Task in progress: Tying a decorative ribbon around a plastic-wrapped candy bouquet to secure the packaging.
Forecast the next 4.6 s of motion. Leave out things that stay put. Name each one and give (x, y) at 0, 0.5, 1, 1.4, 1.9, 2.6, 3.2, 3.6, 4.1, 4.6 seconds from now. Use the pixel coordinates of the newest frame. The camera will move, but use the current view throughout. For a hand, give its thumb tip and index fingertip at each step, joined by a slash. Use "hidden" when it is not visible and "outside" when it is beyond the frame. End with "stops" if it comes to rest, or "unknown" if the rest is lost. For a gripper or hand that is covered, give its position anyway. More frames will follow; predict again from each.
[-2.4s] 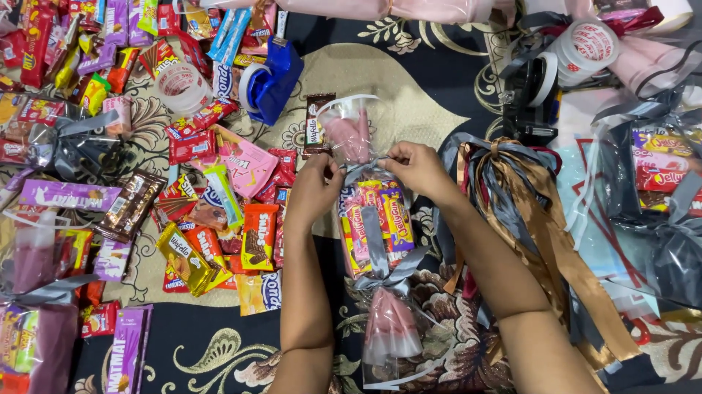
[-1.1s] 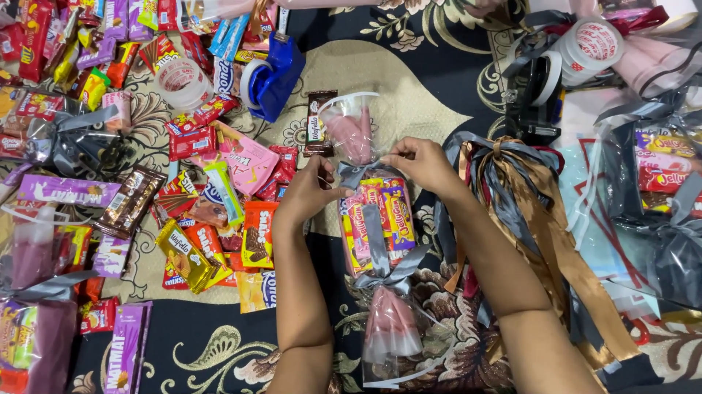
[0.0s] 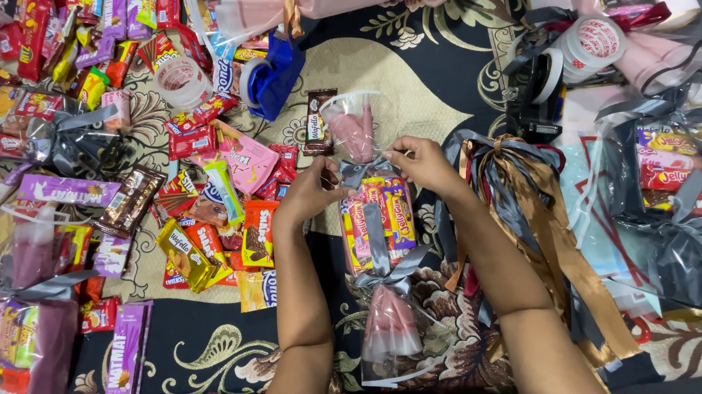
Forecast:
left hand: (353, 196)/(335, 175) (352, 197)/(335, 175) (354, 179)/(336, 165) (363, 166)/(347, 167) (339, 185)/(335, 182) (332, 196)/(327, 194) (353, 181)/(342, 171) (346, 170)/(340, 174) (342, 175)/(334, 171) (339, 186)/(329, 181)
right hand: (390, 155)/(388, 153) (408, 175)/(410, 175) (392, 158)/(399, 165) (386, 175)/(394, 164) (391, 179)/(395, 166) (388, 177)/(391, 167) (371, 168)/(377, 166) (381, 159)/(384, 154) (387, 157)/(391, 150) (365, 172)/(362, 165)

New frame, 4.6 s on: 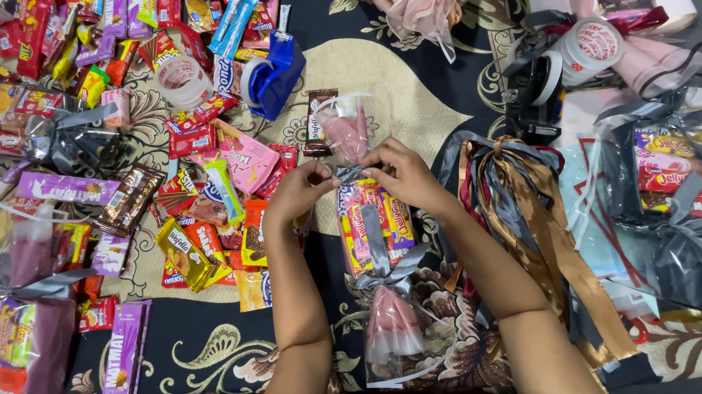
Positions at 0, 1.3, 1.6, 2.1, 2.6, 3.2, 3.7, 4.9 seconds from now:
left hand: (339, 186)/(329, 181) (337, 160)/(331, 160) (348, 180)/(332, 172) (346, 181)/(339, 174) (339, 196)/(328, 169) (311, 177)/(310, 167) (321, 216)/(326, 185) (340, 199)/(330, 171)
right hand: (365, 171)/(362, 165) (388, 150)/(387, 144) (375, 166)/(372, 159) (381, 152)/(382, 147) (377, 172)/(373, 164) (405, 194)/(407, 169) (421, 216)/(409, 181) (397, 215)/(406, 177)

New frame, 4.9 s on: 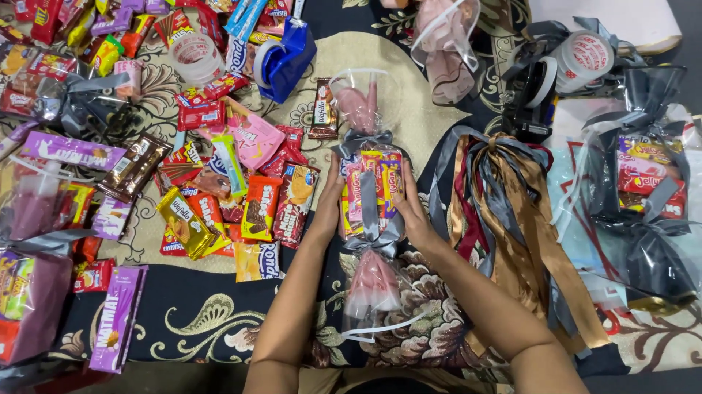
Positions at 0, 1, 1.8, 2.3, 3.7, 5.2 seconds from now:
pink plastic-wrapped candy bouquet with grey ribbons: (371, 194) (372, 216) (379, 230) (381, 231) (385, 234) (380, 222)
left hand: (342, 178)/(334, 152) (345, 189)/(347, 164) (358, 206)/(357, 168) (363, 205)/(354, 179) (363, 206)/(356, 191) (351, 192)/(342, 176)
right hand: (394, 198)/(406, 163) (440, 142)/(423, 147) (422, 67)/(393, 86) (346, 114)/(362, 104) (402, 85)/(411, 81) (414, 157)/(431, 138)

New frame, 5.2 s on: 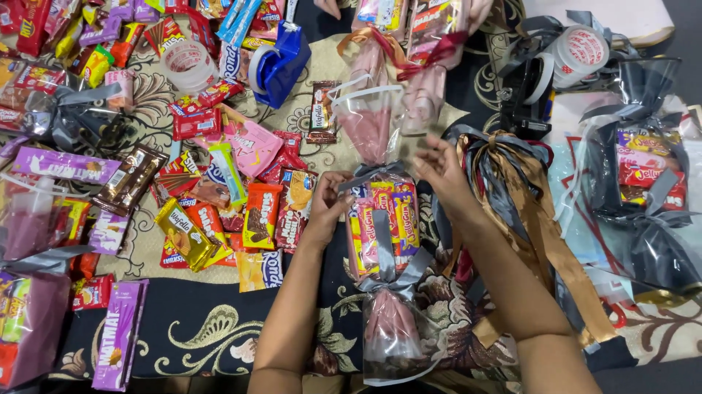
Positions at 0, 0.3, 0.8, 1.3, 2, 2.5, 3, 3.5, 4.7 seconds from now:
pink plastic-wrapped candy bouquet with grey ribbons: (383, 225) (386, 227) (382, 212) stops
left hand: (353, 196)/(343, 180) (352, 206)/(353, 178) (346, 186)/(352, 164) (342, 188)/(349, 160) (345, 181)/(343, 159) (327, 184)/(324, 174) (358, 225)/(348, 214) (367, 228)/(360, 211) (362, 227)/(380, 217)
right hand: (415, 159)/(431, 139) (416, 189)/(412, 172) (425, 182)/(415, 163) (409, 188)/(406, 162) (397, 194)/(409, 165) (405, 232)/(408, 222) (401, 252)/(391, 243) (400, 233)/(390, 229) (407, 265)/(415, 266)

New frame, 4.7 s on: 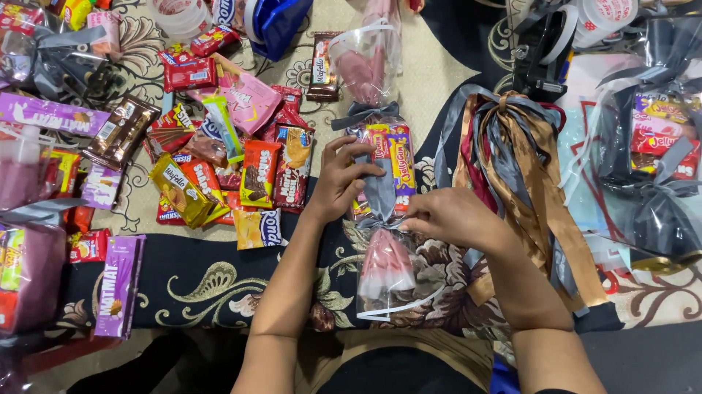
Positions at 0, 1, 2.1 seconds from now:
left hand: (363, 183)/(382, 174) (364, 222)/(365, 225) (365, 229)/(360, 211)
right hand: (407, 223)/(415, 225) (376, 225)/(379, 223) (374, 227)/(376, 221)

